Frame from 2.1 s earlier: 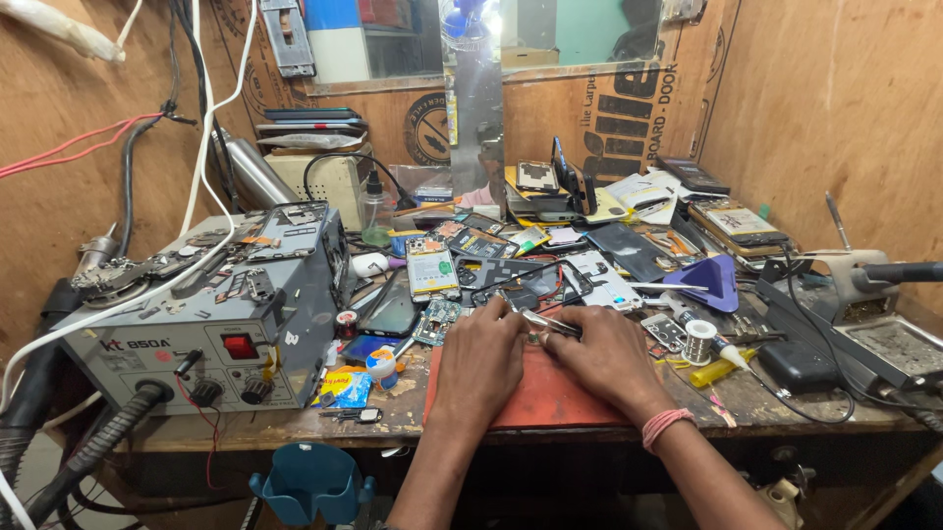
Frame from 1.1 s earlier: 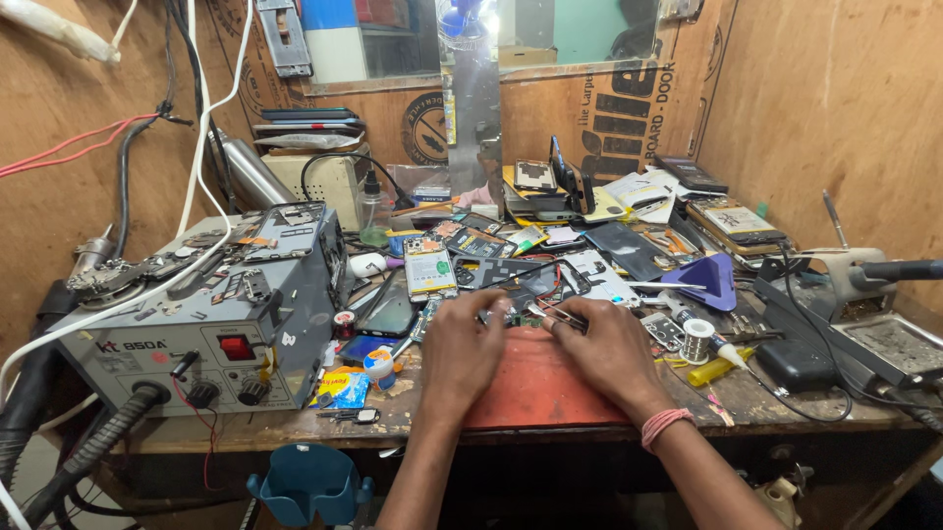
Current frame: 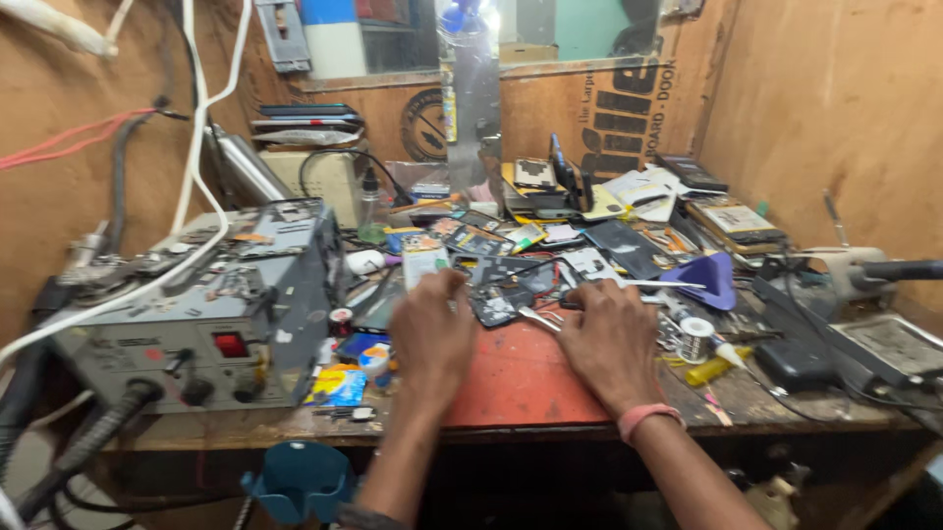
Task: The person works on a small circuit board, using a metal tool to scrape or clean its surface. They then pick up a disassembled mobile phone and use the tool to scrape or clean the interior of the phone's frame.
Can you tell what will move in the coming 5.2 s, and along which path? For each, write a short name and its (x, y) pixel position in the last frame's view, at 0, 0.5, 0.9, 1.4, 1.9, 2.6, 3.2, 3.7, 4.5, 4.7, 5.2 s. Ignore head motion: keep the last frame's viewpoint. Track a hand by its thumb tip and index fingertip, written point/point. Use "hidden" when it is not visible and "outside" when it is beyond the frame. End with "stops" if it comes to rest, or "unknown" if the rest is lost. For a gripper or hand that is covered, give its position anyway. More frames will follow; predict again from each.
black phone frame: (516, 293) (516, 293) (516, 293) (516, 293) (516, 293) (522, 291) (525, 269) (541, 286) (535, 301) (535, 300) (527, 294)
slim silver screwdriver: hidden (567, 271) (567, 271) (567, 271) (567, 271) (571, 269) (596, 277) (584, 292) (602, 277) (605, 263) (583, 280)
metal tweezers: (541, 319) (537, 316) (536, 317) (532, 318) (550, 313) (565, 322) stops
opened phone with white battery: (424, 261) (424, 261) (426, 251) (413, 245) (388, 296) stops
left hand: (455, 282)/(452, 275) (389, 260)/(377, 252) (459, 276)/(420, 257) (428, 263)/(384, 236) (408, 306)/(375, 264) (517, 300)/(490, 279) (495, 239)/(529, 265) (505, 255)/(544, 273) (507, 303)/(525, 280) (506, 299)/(522, 280) (511, 288)/(511, 268)
right hand: (575, 313)/(572, 299) (571, 311)/(566, 300) (569, 312)/(565, 303) (563, 313)/(563, 301) (548, 323)/(557, 312) (576, 282)/(580, 287) (594, 289)/(602, 285) (569, 290)/(583, 281) (594, 281)/(596, 289) (599, 276)/(597, 282) (565, 277)/(563, 297)

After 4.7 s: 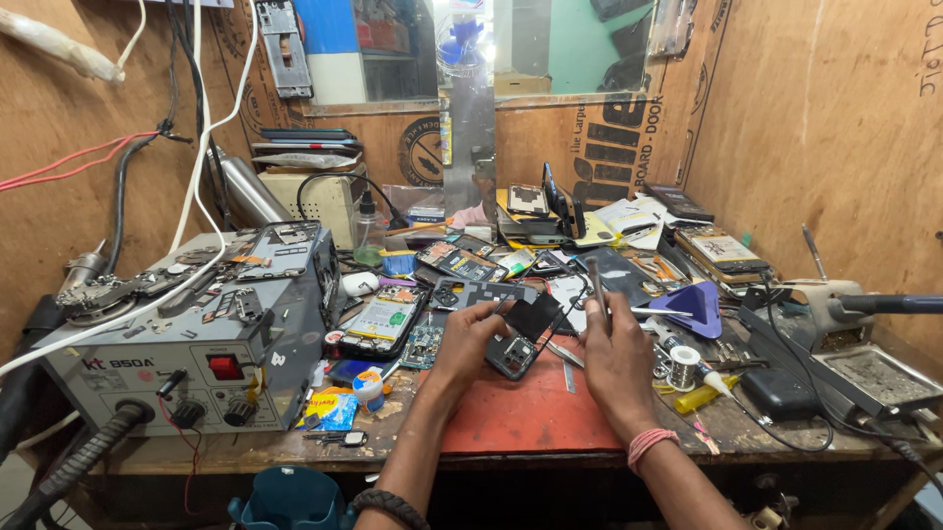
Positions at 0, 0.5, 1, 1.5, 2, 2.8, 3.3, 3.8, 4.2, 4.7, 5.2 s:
black phone frame: (529, 328) (522, 322) (520, 321) (513, 309) (508, 293) (496, 285) (495, 291) (489, 287) (494, 293) (503, 295) (506, 294)
slim silver screwdriver: (598, 291) (577, 308) (553, 319) (555, 341) (557, 338) (558, 332) (578, 322) stops
left hand: (501, 325)/(517, 307) (507, 314)/(507, 294) (499, 311)/(507, 302) (509, 325)/(509, 309) (510, 312)/(515, 318) (512, 318)/(517, 317) (510, 320)/(516, 317) (507, 318)/(513, 316) (512, 319)/(520, 322) stops
right hand: (593, 304)/(591, 310) (559, 305)/(557, 324) (534, 327)/(531, 328) (517, 352)/(512, 341) (523, 346)/(523, 337) (526, 346)/(526, 337) (541, 328)/(542, 321) (535, 344)/(526, 331) (536, 341)/(530, 329) (538, 334)/(532, 322) (532, 337)/(523, 325)

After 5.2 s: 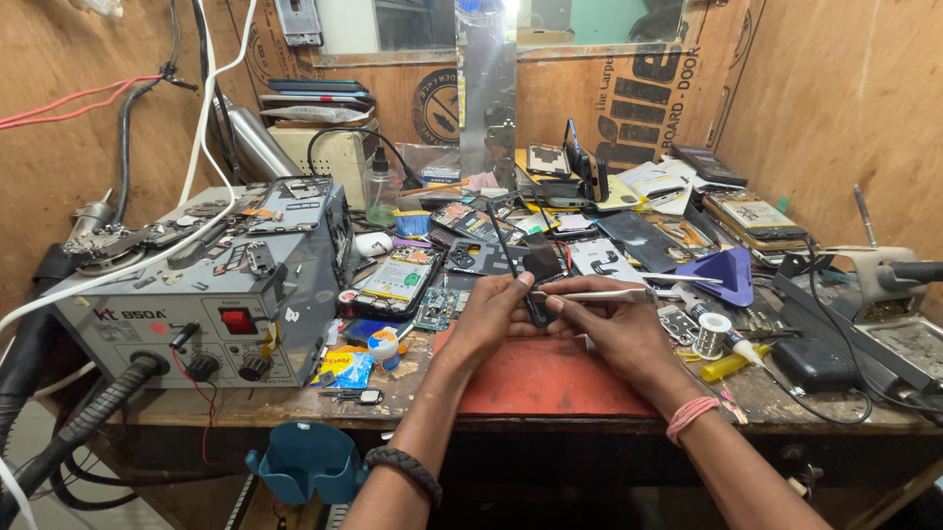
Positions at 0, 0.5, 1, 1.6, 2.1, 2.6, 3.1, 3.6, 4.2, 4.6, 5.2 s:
black phone frame: (530, 258) (538, 260) (538, 262) (533, 264) (538, 262) (540, 261) (509, 257) (517, 263) stops
slim silver screwdriver: (600, 296) (597, 298) (589, 300) (600, 295) (607, 293) (617, 289) (629, 284) (623, 289) stops
left hand: (527, 272)/(546, 292) (530, 274)/(543, 296) (529, 273)/(542, 294) (525, 273)/(542, 291) (528, 276)/(545, 293) (533, 273)/(544, 295) (538, 295)/(544, 299) (536, 294)/(547, 281) (550, 300)/(548, 294) stops
right hand: (555, 303)/(545, 291) (553, 316)/(552, 310) (551, 320)/(548, 318) (557, 313)/(554, 305) (566, 308)/(562, 302) (586, 297)/(583, 294) (589, 288)/(588, 284) (579, 296)/(574, 290) stops

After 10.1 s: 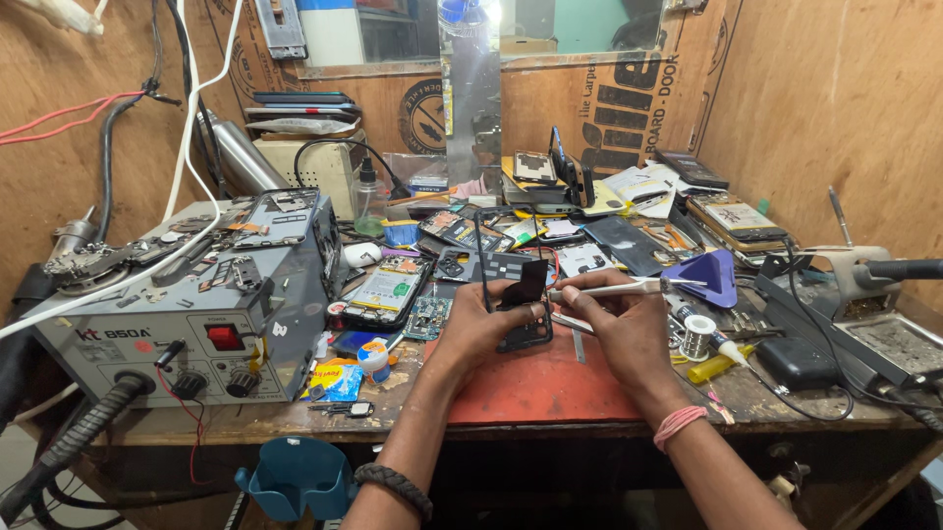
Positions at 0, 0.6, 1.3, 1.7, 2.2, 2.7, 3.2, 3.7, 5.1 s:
black phone frame: (514, 281) (513, 282) (509, 283) (500, 279) (500, 278) (498, 275) (490, 273) stops
slim silver screwdriver: (614, 289) (610, 291) (607, 291) (592, 303) (593, 293) (618, 268) (599, 300) hidden hidden
thin flat metal blade: (578, 347) (578, 347) (578, 347) (578, 347) (578, 347) (578, 347) (578, 347) hidden (544, 343)
left hand: (540, 311)/(543, 297) (539, 314)/(542, 296) (532, 313)/(537, 296) (530, 305)/(531, 295) (528, 305)/(530, 290) (528, 301)/(527, 291) (521, 296)/(521, 286) (519, 294)/(517, 285) (516, 292)/(514, 283)
right hand: (570, 292)/(564, 286) (567, 293)/(562, 287) (564, 301)/(558, 298) (555, 318)/(553, 318) (550, 308)/(553, 313) (579, 275)/(584, 301) (568, 306)/(588, 314) (556, 335)/(550, 341) (553, 335)/(557, 331)

